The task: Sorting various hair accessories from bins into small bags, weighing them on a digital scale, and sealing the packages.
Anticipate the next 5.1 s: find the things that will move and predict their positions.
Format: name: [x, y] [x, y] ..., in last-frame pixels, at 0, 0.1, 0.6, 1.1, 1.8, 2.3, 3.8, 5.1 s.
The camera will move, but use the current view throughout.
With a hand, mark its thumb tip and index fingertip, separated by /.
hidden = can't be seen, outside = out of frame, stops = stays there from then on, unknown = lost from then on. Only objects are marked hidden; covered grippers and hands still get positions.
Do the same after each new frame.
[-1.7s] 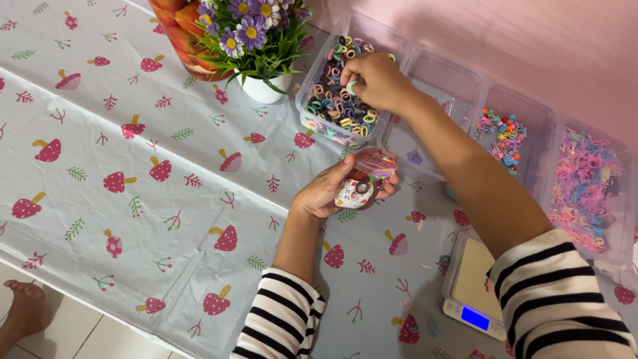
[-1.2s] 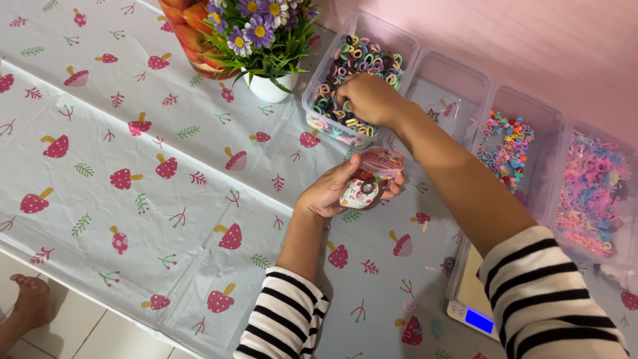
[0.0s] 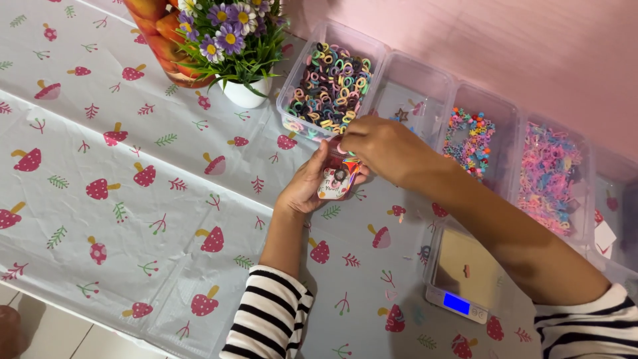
small bunch of green and pink hair ties: [343, 150] [347, 154] [345, 155] [348, 165] [343, 168] [342, 171] stops
bunch of pink, blue and white hair ties: hidden hidden hidden hidden hidden hidden [319, 94] [304, 97]
left hand: [326, 138]/[359, 148] [327, 139]/[356, 152] [332, 140]/[358, 149] [334, 147]/[359, 154] [334, 146]/[363, 152] [334, 143]/[366, 152] [333, 151]/[360, 162] [333, 151]/[359, 164]
right hand: [353, 149]/[346, 153] [358, 152]/[349, 160] [356, 151]/[351, 153] [354, 156]/[353, 159] [358, 168]/[353, 166] [364, 156]/[355, 149] [320, 90]/[317, 95] [306, 96]/[293, 94]

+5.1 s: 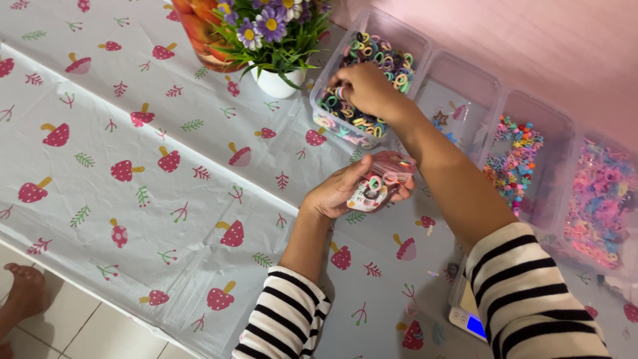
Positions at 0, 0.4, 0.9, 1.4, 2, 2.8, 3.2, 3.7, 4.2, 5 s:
pink pouch with a printed label inside: [380, 182] [380, 182] [379, 184] [382, 183] [381, 183] [382, 182] [383, 180] [380, 180] [379, 182] [379, 196]
bunch of pink, blue and white hair ties: [340, 92] [344, 88] [349, 84] [341, 84] [375, 83] [389, 95] [392, 107] [411, 149] [404, 156] [378, 178]
left hand: [369, 156]/[394, 171] [369, 157]/[397, 175] [371, 157]/[408, 174] [371, 156]/[399, 174] [373, 156]/[410, 167] [374, 152]/[409, 160] [374, 145]/[412, 167] [369, 145]/[407, 162] [374, 148]/[404, 158] [377, 157]/[403, 173]
right hand: [342, 91]/[328, 88] [339, 97]/[329, 93] [354, 79]/[344, 80] [345, 79]/[339, 74] [379, 87]/[373, 73] [390, 97]/[399, 94] [393, 112]/[395, 100] [409, 153]/[405, 141] [415, 157]/[405, 150] [392, 173]/[382, 172]

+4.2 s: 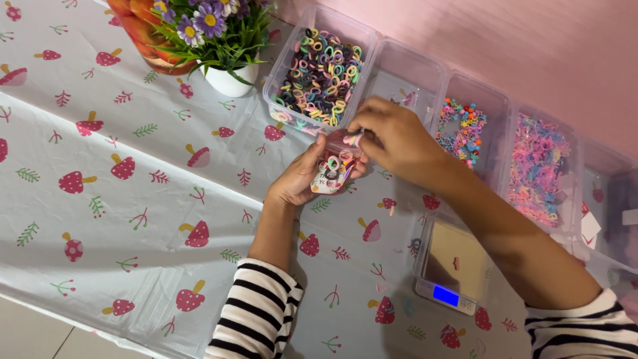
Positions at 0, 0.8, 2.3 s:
bunch of pink, blue and white hair ties: [353, 139] [332, 163] [330, 179]
left hand: [325, 134]/[357, 142] [326, 141]/[353, 155] [320, 139]/[354, 145]
right hand: [363, 139]/[353, 133] [344, 156]/[336, 157] [344, 166]/[341, 118]

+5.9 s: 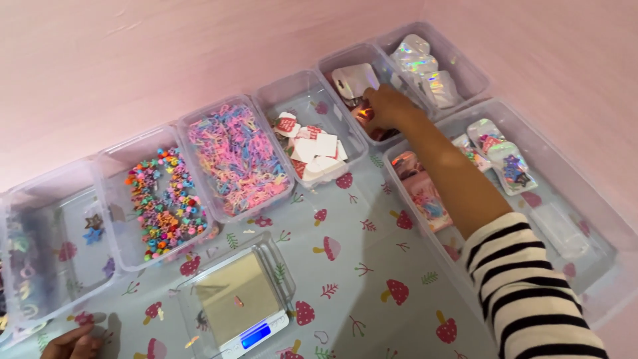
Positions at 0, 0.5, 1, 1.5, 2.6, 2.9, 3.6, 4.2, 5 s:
shiny pink holographic pouch: [367, 114] [381, 103] [327, 95] [144, 333] [168, 339] [144, 321] [137, 328] [110, 339] [176, 338]
right hand: [366, 132]/[368, 102] [391, 95]/[387, 93] [353, 110]/[357, 73] [170, 358]/[156, 308] [178, 322]/[160, 304] [170, 314]/[171, 300] [145, 338]/[144, 329] [163, 326]/[156, 319] [177, 336]/[146, 278]

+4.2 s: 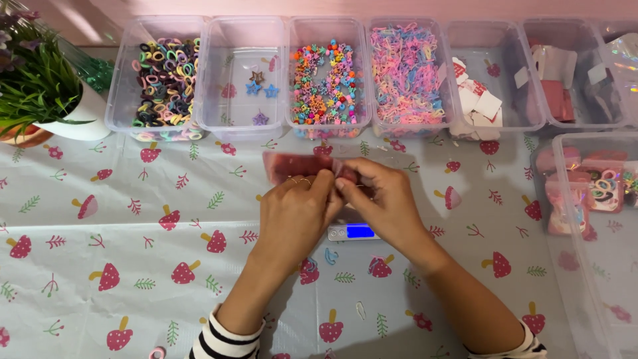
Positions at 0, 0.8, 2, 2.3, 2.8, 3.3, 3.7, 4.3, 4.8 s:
shiny pink holographic pouch: [299, 169] [353, 194] [324, 227] [326, 216] [330, 197] [275, 190] [274, 189] stops
white square card with a pink heart: hidden hidden hidden hidden hidden hidden hidden [487, 87] [428, 80]
left hand: [333, 188]/[325, 192] [351, 209]/[352, 161] [325, 204]/[327, 215] [331, 207]/[347, 190] [331, 203]/[346, 196] [253, 164]/[291, 160] [253, 165]/[290, 161] [249, 163]/[288, 159] [245, 164]/[287, 154]
right hand: [337, 181]/[335, 173] [348, 194]/[352, 134] [340, 215]/[317, 178] [331, 221]/[316, 172] [340, 204]/[324, 177] [492, 89]/[481, 93] [458, 104]/[461, 93] [502, 81]/[501, 77] [451, 90]/[450, 79]

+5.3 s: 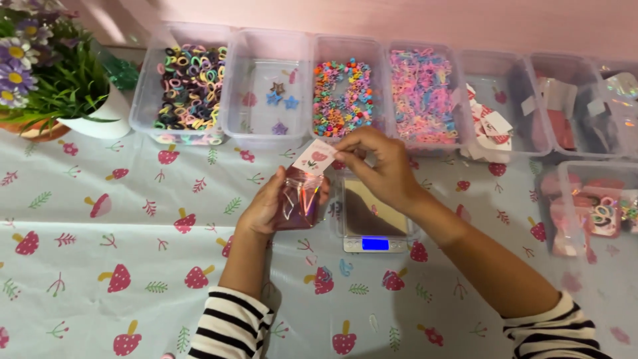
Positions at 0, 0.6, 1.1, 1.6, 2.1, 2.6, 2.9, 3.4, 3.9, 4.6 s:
shiny pink holographic pouch: [299, 200] [298, 202] [304, 196] [306, 197] [306, 197] [306, 196] [302, 200] [310, 195] stops
white square card with a pink heart: [315, 160] [309, 174] [508, 94] [492, 108] [516, 107] [493, 107] stops
small red heart sticker: hidden hidden hidden [470, 91] [470, 91] [470, 91] [470, 91] [470, 91] [465, 94] [492, 75]
right hand: [336, 156]/[334, 147] [327, 165]/[323, 163] [527, 100]/[527, 91] [493, 153]/[493, 124] [524, 115]/[519, 106] [521, 124]/[501, 118] [476, 140]/[472, 114] [493, 108]/[489, 102] [471, 99]/[469, 83] [505, 85]/[503, 73]

